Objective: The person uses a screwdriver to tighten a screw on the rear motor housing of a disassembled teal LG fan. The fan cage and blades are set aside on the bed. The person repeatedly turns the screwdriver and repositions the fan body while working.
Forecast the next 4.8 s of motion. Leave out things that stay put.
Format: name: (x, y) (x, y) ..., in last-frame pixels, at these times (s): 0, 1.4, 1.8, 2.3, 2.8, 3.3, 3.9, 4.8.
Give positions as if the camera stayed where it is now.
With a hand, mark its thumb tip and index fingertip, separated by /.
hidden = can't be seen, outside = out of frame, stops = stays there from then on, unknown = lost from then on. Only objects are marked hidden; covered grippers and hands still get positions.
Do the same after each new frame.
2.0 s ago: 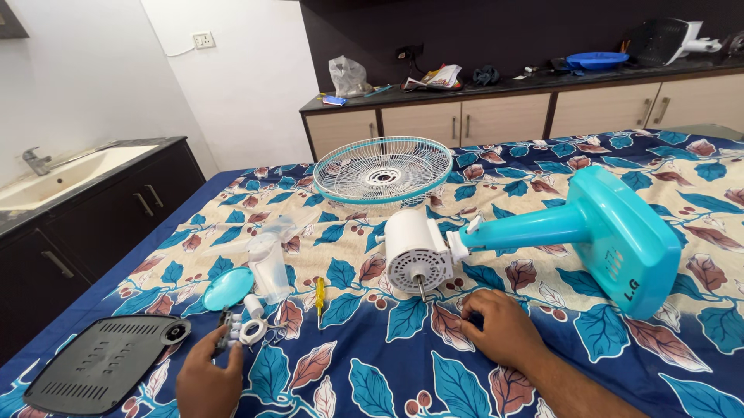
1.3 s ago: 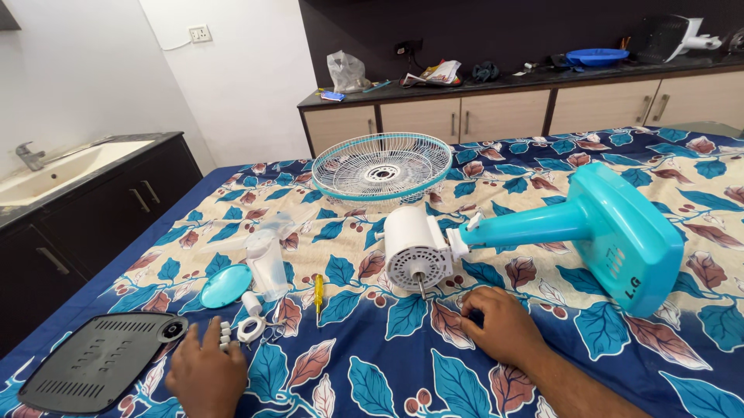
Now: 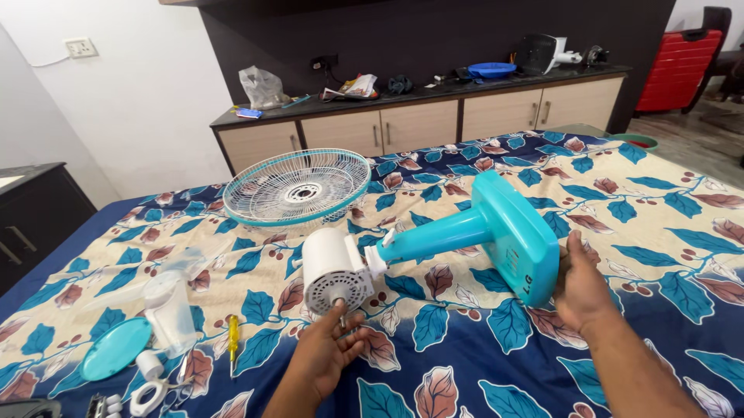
teal fan body with white motor: (451, 233) (430, 281) (427, 286) (432, 271) (428, 265) (432, 262) (436, 259) (433, 242)
white-sleeved fan wire bundle: hidden (567, 361) (567, 361) (567, 361) (567, 361) (567, 361) (524, 358) (485, 338)
left hand: (338, 304)/(350, 312) (284, 261)/(300, 279) (279, 271)/(289, 280) (355, 346)/(363, 320) (392, 347)/(380, 316) (364, 341)/(355, 312) (376, 359)/(368, 342) (373, 347)/(366, 337)
right hand: (573, 235)/(539, 245) (463, 360)/(459, 338) (445, 396)/(462, 361) (544, 328)/(563, 317) (511, 282)/(508, 277) (488, 314)/(498, 304) (461, 347)/(466, 348) (419, 325)/(418, 333)

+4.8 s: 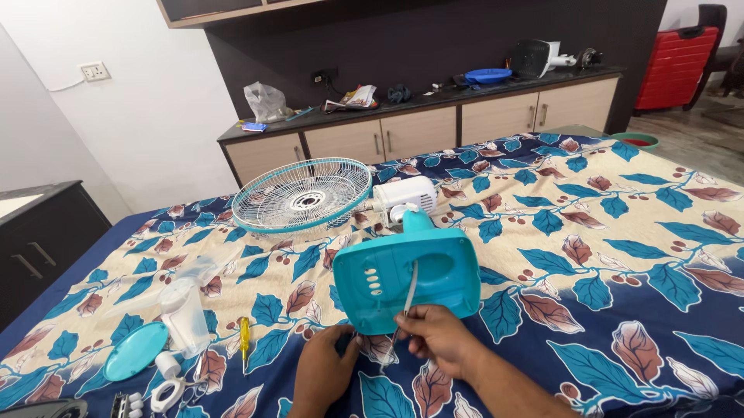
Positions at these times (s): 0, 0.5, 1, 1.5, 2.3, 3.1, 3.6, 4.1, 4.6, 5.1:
white-sleeved fan wire bundle: (408, 302) (403, 300) (392, 302) (388, 310) (396, 308) (396, 306) stops
left hand: (357, 340)/(350, 331) (403, 356)/(392, 339) (381, 341)/(381, 355) (269, 337)/(257, 334) (254, 346)/(235, 338) (381, 344)/(384, 344) (376, 345)/(381, 346) (383, 358)/(393, 349) (382, 347)/(384, 354) (381, 345)/(383, 346)

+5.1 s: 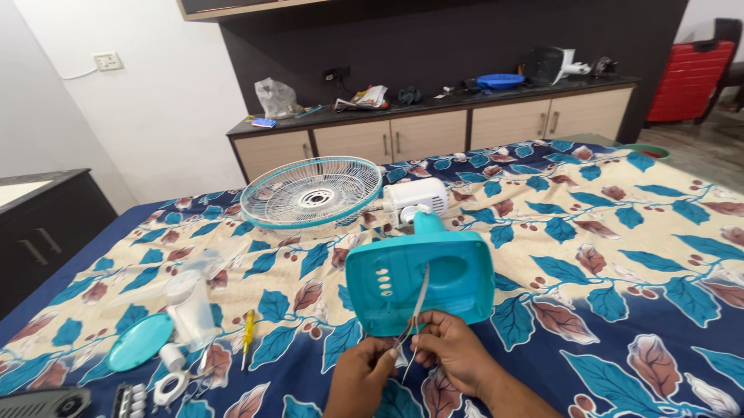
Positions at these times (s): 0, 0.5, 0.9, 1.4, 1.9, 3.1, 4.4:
black switch unit with white buttons: (129, 402) (129, 402) (129, 402) (129, 402) (129, 402) (129, 402) (241, 333)
left hand: (394, 351)/(395, 352) (400, 367)/(395, 371) (409, 334)/(404, 339) (423, 321)/(420, 339) (420, 334)/(420, 341) (194, 361)/(190, 363) (239, 356)/(221, 347)
right hand: (417, 336)/(412, 325) (425, 317)/(413, 324) (427, 311)/(415, 317) (423, 313)/(417, 321) (430, 306)/(422, 317) (334, 404)/(335, 383) (326, 402)/(328, 374)

